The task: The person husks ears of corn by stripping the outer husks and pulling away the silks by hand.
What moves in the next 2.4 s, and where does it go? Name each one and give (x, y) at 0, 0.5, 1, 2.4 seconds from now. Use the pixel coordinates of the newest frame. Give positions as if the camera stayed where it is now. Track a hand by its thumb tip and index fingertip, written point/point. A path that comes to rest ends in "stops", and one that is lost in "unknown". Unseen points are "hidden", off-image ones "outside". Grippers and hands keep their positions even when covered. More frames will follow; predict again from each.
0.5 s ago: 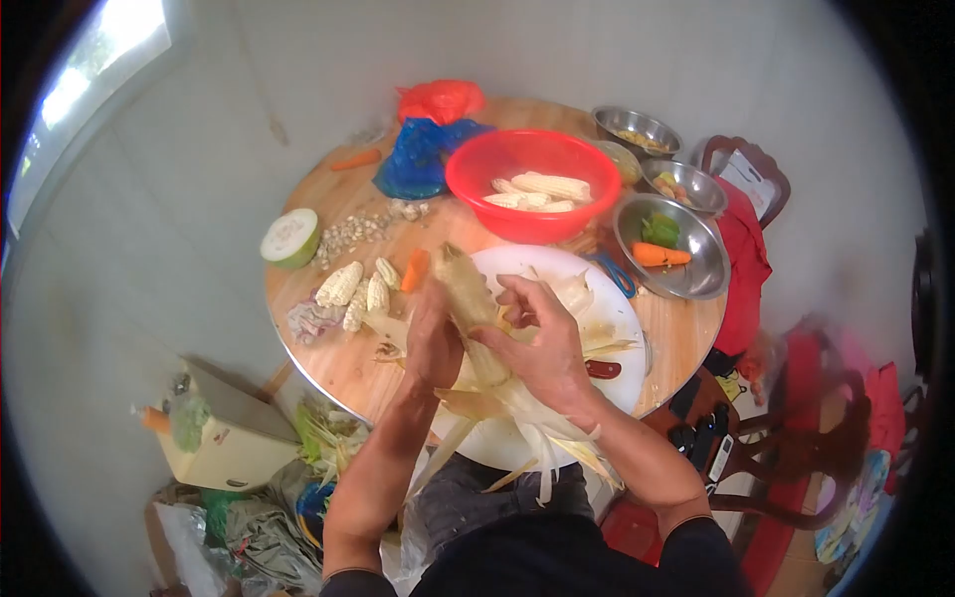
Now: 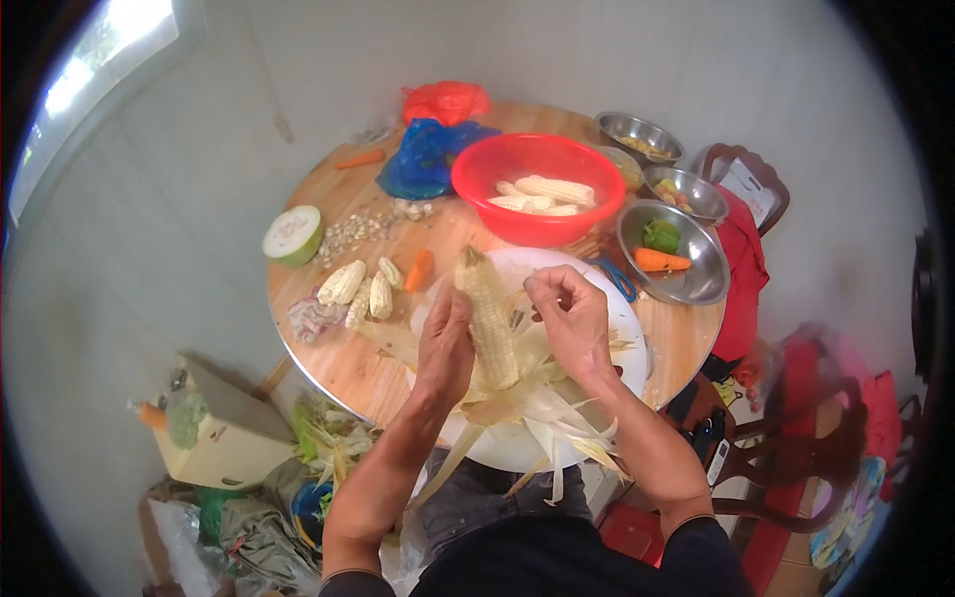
ear of corn with peeled-back husks: (488, 319) (498, 321) (503, 322) (525, 319)
left hand: (459, 291)/(476, 270) (476, 293)/(485, 266) (475, 294)/(493, 267) (501, 289)/(522, 273)
right hand: (522, 293)/(524, 284) (531, 282)/(533, 280) (534, 265)/(530, 266) (543, 246)/(532, 253)

